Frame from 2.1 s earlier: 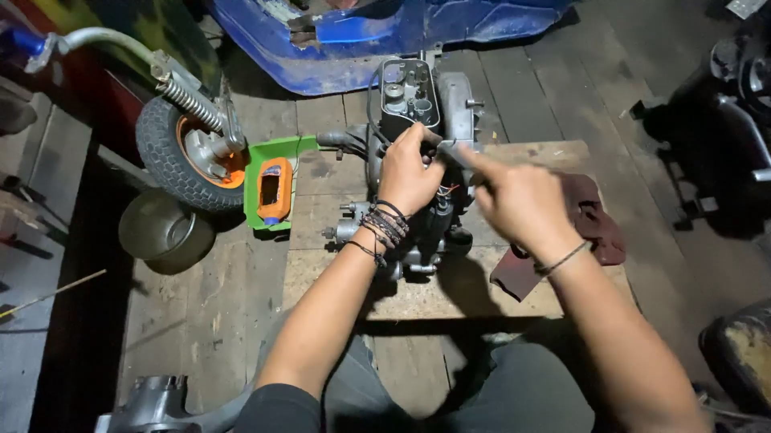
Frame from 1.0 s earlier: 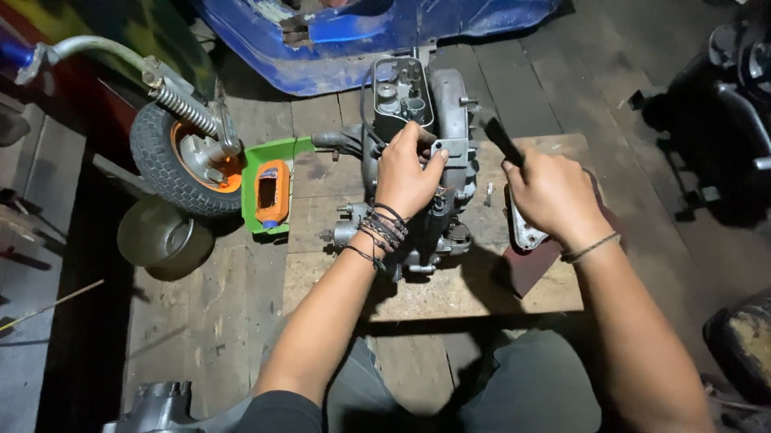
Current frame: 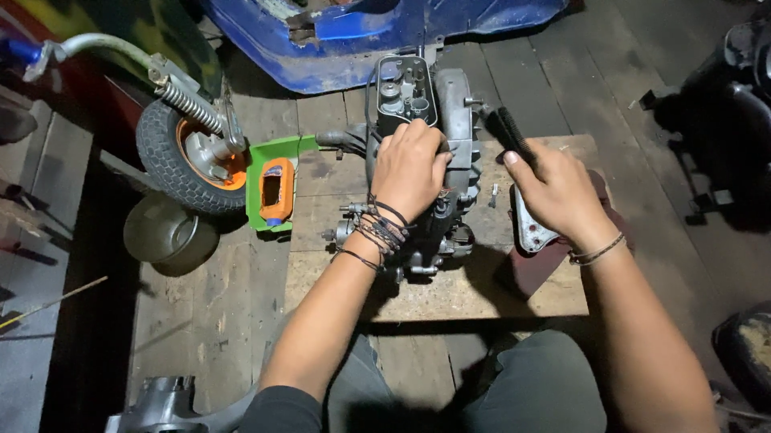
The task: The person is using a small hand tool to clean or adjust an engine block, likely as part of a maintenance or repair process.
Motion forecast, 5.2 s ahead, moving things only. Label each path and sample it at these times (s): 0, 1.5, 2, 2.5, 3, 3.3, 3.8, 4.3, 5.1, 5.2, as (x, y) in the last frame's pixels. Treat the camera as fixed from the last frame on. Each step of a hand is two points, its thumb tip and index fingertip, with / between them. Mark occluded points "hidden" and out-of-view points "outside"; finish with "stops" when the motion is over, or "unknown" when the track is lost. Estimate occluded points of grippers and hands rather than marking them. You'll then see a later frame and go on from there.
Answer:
black wire brush: (513, 137) (519, 133) (501, 144) (480, 156) (476, 147) (470, 149) (474, 155) (497, 132) (458, 155) (465, 144)
right hand: (510, 159)/(514, 170) (514, 154)/(523, 178) (494, 159)/(506, 182) (474, 173)/(488, 191) (475, 166)/(486, 171) (479, 168)/(486, 170) (478, 177)/(489, 173) (497, 159)/(508, 155) (472, 177)/(486, 177) (481, 164)/(491, 165)

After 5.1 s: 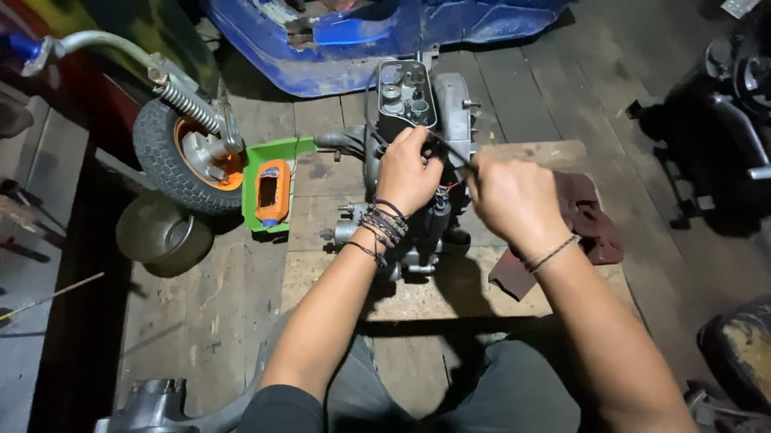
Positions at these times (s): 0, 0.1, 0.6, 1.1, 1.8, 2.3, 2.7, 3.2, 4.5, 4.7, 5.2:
black wire brush: (455, 156) (463, 146) (493, 132) (470, 151) (461, 151) (464, 155) (467, 153) (468, 153) (466, 155) (474, 145) (456, 160)
right hand: (470, 177)/(482, 178) (478, 165)/(487, 166) (501, 158)/(514, 163) (482, 175)/(495, 179) (477, 174)/(490, 173) (478, 181)/(485, 180) (472, 171)/(483, 177) (477, 176)/(488, 176) (474, 176)/(484, 178) (483, 162)/(494, 166) (472, 181)/(479, 182)

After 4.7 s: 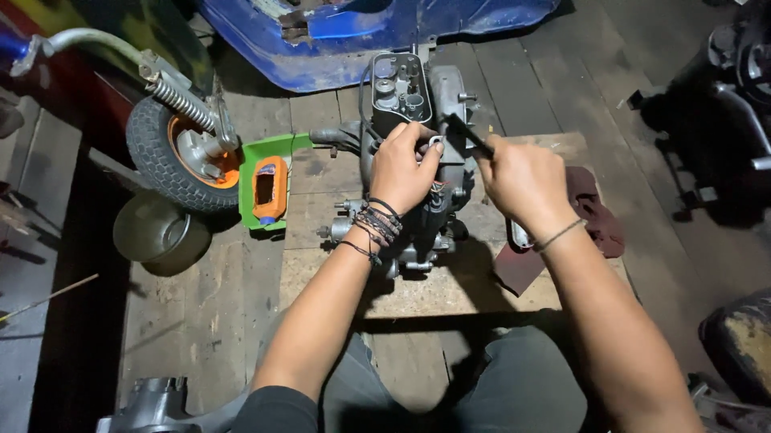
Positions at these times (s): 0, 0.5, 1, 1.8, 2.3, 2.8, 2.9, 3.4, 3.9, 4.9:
black wire brush: (471, 138) (453, 154) (471, 138) (453, 151) (469, 139) (462, 147) (477, 134) (466, 146) (470, 139) (469, 131)
right hand: (481, 156)/(492, 159) (469, 176)/(477, 176) (484, 159)/(493, 160) (471, 172)/(477, 175) (481, 161)/(491, 161) (471, 161)/(479, 172) (479, 154)/(492, 164) (466, 168)/(482, 171) (491, 160)/(497, 159) (487, 158)/(499, 156)

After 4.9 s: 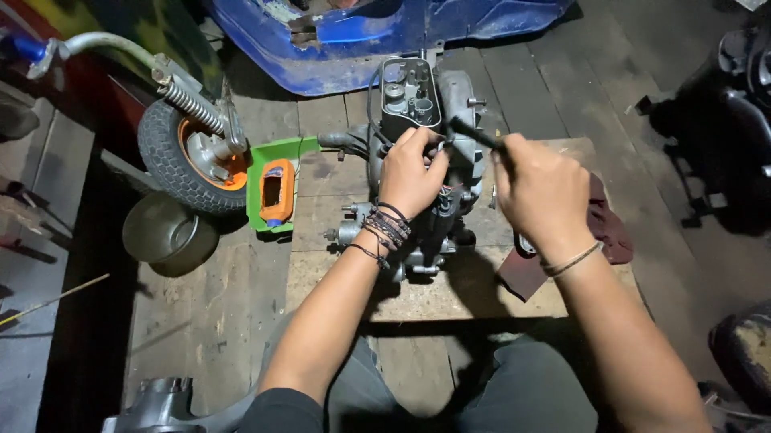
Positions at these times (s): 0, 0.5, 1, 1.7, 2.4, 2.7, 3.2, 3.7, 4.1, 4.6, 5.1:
black wire brush: (479, 136) (487, 132) (475, 142) (470, 146) (479, 140) (483, 141) (529, 118) (518, 123) (518, 124) (488, 152) (482, 163)
left hand: (443, 153)/(440, 144) (445, 151)/(442, 143) (443, 152)/(441, 144) (444, 154)/(441, 144) (446, 153)/(441, 144) (439, 143)/(442, 135) (425, 154)/(420, 158) (426, 152)/(424, 162) (428, 139)/(419, 163) (436, 133)/(435, 142) (442, 138)/(453, 124)
right hand: (497, 163)/(509, 161) (502, 156)/(512, 154) (493, 165)/(507, 166) (487, 172)/(497, 170) (495, 159)/(507, 160) (498, 160)/(504, 157) (541, 135)/(547, 143) (530, 141)/(536, 147) (531, 144)/(534, 145) (499, 163)/(500, 169) (503, 176)/(496, 167)

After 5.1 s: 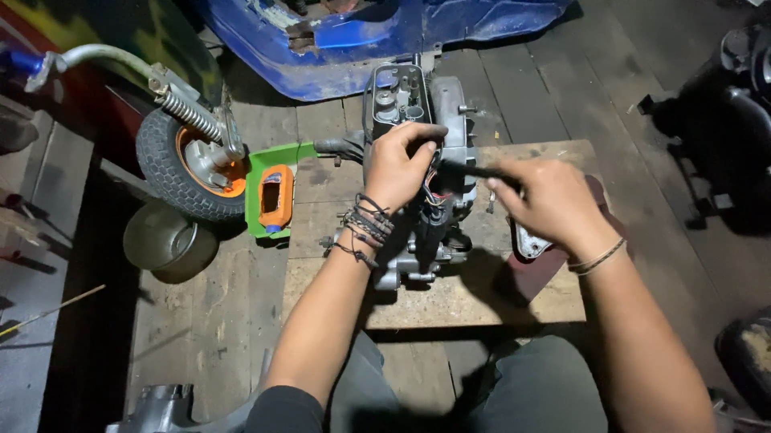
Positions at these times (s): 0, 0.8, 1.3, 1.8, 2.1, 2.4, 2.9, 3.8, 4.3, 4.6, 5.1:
black wire brush: (473, 171) (512, 135) (482, 118) (485, 115) (484, 112) (487, 113) (496, 135) (465, 161) (488, 136) (488, 137) (464, 164)
left hand: (432, 146)/(442, 132) (449, 152)/(441, 134) (452, 153)/(437, 136) (443, 176)/(437, 152) (436, 177)/(439, 168) stops
right hand: (494, 184)/(488, 174) (506, 155)/(502, 151) (468, 138)/(473, 139) (465, 139)/(476, 139) (465, 140)/(478, 139) (465, 138)/(477, 138) (504, 166)/(499, 152) (491, 194)/(492, 181) (511, 172)/(516, 162) (509, 175)/(516, 165) (490, 199)/(497, 187)

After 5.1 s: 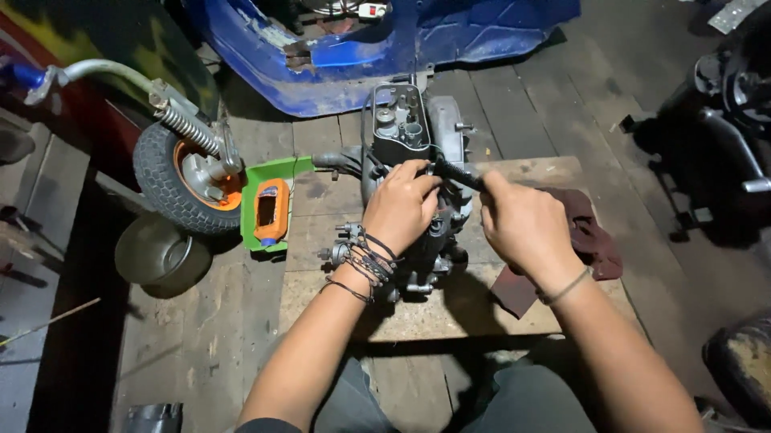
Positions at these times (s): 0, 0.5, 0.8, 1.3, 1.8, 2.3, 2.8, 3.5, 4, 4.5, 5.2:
black wire brush: (461, 177) (475, 161) (485, 157) (480, 155) (460, 165) (487, 152) (475, 161) (460, 173) (490, 152) (465, 169) (472, 165)
right hand: (487, 210)/(493, 198) (509, 195)/(508, 185) (513, 197)/(514, 178) (504, 164)/(494, 156) (479, 185)/(489, 179) (495, 197)/(502, 163) (487, 184)/(503, 196) (480, 198)/(495, 208) (503, 177)/(518, 184) (479, 191)/(495, 195) (485, 185)/(501, 190)

